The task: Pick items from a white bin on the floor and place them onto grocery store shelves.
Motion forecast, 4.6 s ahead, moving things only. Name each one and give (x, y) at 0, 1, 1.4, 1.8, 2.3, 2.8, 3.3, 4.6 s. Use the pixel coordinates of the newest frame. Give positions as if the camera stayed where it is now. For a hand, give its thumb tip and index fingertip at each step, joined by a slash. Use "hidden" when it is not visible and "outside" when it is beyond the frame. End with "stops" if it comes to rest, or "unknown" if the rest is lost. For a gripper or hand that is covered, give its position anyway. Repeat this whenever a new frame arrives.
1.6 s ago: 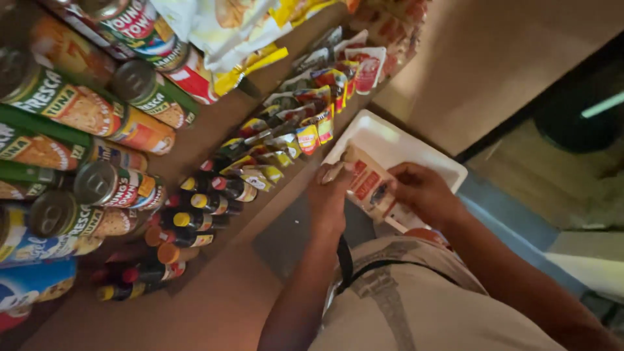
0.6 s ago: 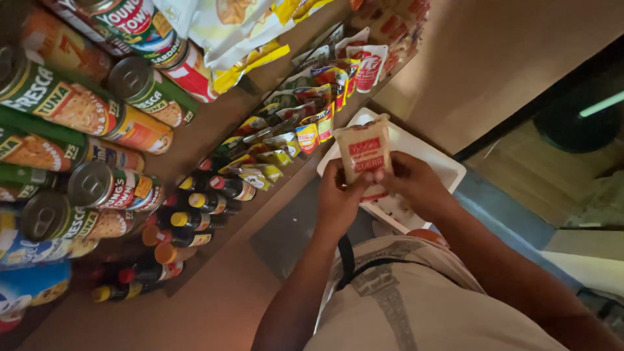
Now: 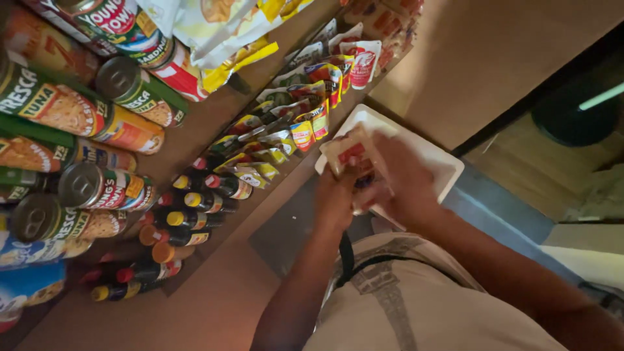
brown sugar packets with red labels: (353, 164) (360, 169) (362, 176) (367, 181) (378, 170) (365, 160) (370, 149) (386, 148)
left hand: (353, 160)/(352, 146) (363, 167)/(356, 154) (363, 165)/(358, 158) (360, 158)/(357, 162) (376, 189)/(368, 176) (376, 184)/(367, 168) (385, 168)/(376, 161) (369, 135)/(361, 129)
right hand: (367, 186)/(381, 135) (370, 188)/(371, 170) (370, 190)/(373, 170) (378, 170)/(378, 162) (395, 149)/(392, 147) (382, 185)/(384, 177) (392, 179)/(391, 165) (412, 160)/(409, 163)

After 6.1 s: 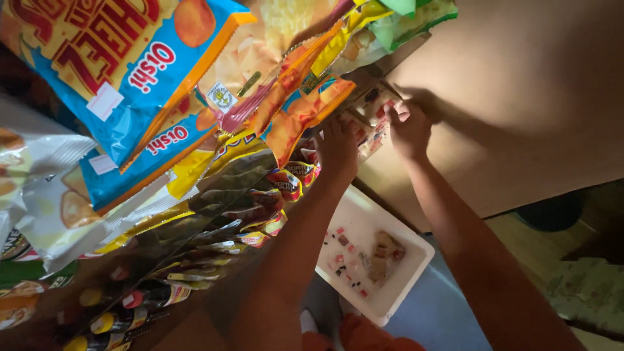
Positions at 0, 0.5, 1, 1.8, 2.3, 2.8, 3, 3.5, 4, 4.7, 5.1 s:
brown sugar packets with red labels: (372, 115) (361, 124) (363, 106) stops
brown sugar packets with red labels: (376, 267) (376, 267) (376, 267) (376, 267) (376, 267) (346, 240) (347, 235) (371, 234) (339, 271) (279, 309) (224, 321)
left hand: (352, 131)/(343, 123) (358, 137)/(347, 128) (346, 250)/(335, 261) (229, 327)/(219, 319) (299, 278)/(290, 266) (310, 251)/(306, 247) (309, 250)/(305, 245) (333, 254)/(332, 262) (339, 277)/(337, 263) (283, 334)/(267, 304) (225, 334)/(216, 309)
right hand: (387, 107)/(394, 110) (370, 122)/(365, 103) (370, 260)/(374, 257) (359, 322)/(361, 322) (352, 272)/(353, 274) (345, 243)/(348, 238) (345, 243)/(348, 239) (372, 258)/(373, 251) (348, 303)/(355, 272) (294, 335)/(282, 295) (236, 334)/(233, 302)

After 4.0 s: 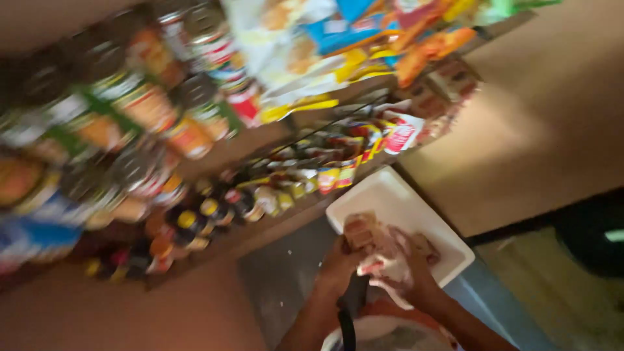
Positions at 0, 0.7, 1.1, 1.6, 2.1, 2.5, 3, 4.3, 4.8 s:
brown sugar packets with red labels: (369, 242) (309, 252) (261, 257) (241, 267) (233, 237) (234, 235) (233, 244) (229, 249) (243, 252)
left hand: (369, 247)/(367, 236) (313, 268)/(298, 244) (262, 265)/(255, 246) (231, 263)/(230, 245) (245, 271)/(243, 256) (245, 262)/(245, 251) (243, 262)/(241, 236) (222, 266)/(221, 249) (244, 283)/(235, 255)
right hand: (378, 273)/(384, 240) (324, 279)/(313, 246) (271, 270)/(269, 244) (242, 264)/(244, 243) (244, 258)/(242, 232) (247, 268)/(248, 249) (246, 258)/(249, 233) (256, 269)/(258, 247) (260, 276)/(260, 253)

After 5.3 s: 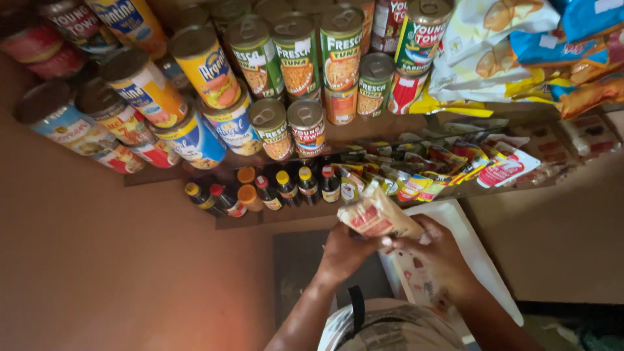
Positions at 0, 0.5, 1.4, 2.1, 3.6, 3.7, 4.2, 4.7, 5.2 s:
brown sugar packets with red labels: (378, 217) (377, 224) (433, 236) (572, 164) (554, 181) (560, 180) hidden hidden hidden
brown sugar packets with red labels: hidden hidden hidden (553, 282) (553, 282) (553, 282) (553, 282) (553, 282) (480, 266)
left hand: (388, 240)/(380, 218) (389, 233)/(384, 218) (443, 251)/(438, 235) (567, 184)/(543, 165) (556, 182)/(568, 162) (564, 190)/(577, 167) (457, 280)/(455, 282) (420, 300)/(422, 290) (428, 288)/(426, 279)
right hand: (394, 241)/(399, 228) (394, 244)/(395, 226) (457, 239)/(455, 238) (590, 152)/(596, 144) (591, 179)/(591, 157) (595, 185)/(593, 170) (533, 344)/(532, 341) (461, 332)/(463, 329) (427, 300)/(433, 305)

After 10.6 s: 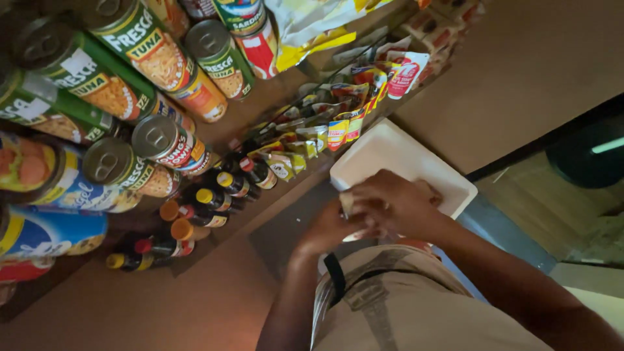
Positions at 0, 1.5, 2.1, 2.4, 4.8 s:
brown sugar packets with red labels: (359, 209) (331, 184) (377, 157) (405, 129) (450, 44)
left hand: (370, 222)/(370, 199) (330, 174)/(325, 168) (384, 175)/(379, 161) (412, 137)/(407, 124) (451, 74)/(447, 52)
right hand: (364, 207)/(356, 188) (350, 201)/(348, 181) (392, 159)/(391, 152) (419, 130)/(416, 128) unknown

